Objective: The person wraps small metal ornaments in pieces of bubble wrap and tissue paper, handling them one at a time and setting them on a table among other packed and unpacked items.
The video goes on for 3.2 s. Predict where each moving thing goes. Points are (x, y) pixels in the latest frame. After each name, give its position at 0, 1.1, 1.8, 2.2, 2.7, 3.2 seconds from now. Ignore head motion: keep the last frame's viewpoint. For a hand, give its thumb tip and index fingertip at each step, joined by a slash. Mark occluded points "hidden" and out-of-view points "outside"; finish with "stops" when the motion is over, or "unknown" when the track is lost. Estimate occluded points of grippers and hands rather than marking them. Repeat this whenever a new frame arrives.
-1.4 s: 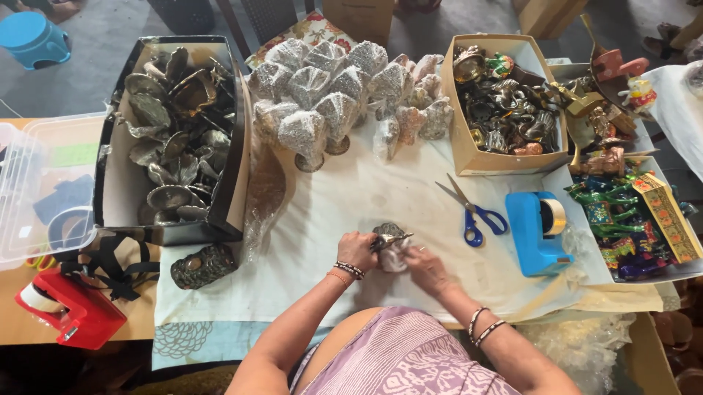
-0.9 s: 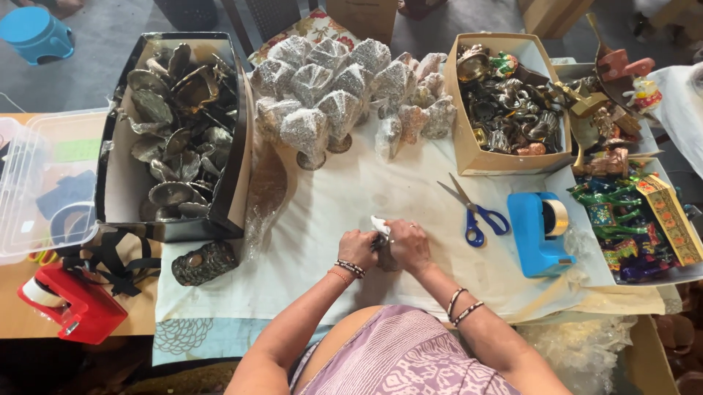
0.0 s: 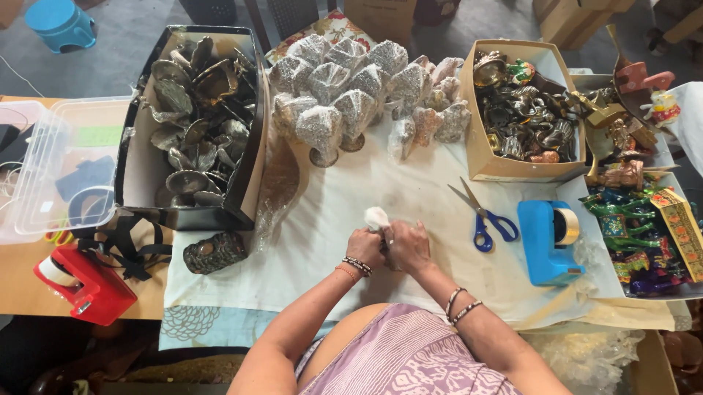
small dark metal ornament: (386, 245) (398, 241) (397, 238) (396, 244) (392, 245) (399, 237)
white tissue cloth: (377, 218) (421, 238) (402, 256) (390, 217) (382, 224) (385, 257)
right hand: (388, 231)/(391, 227) (414, 253)/(411, 249) (414, 263)/(401, 256) (409, 231)/(406, 219) (390, 220)/(395, 226) (404, 268)/(392, 259)

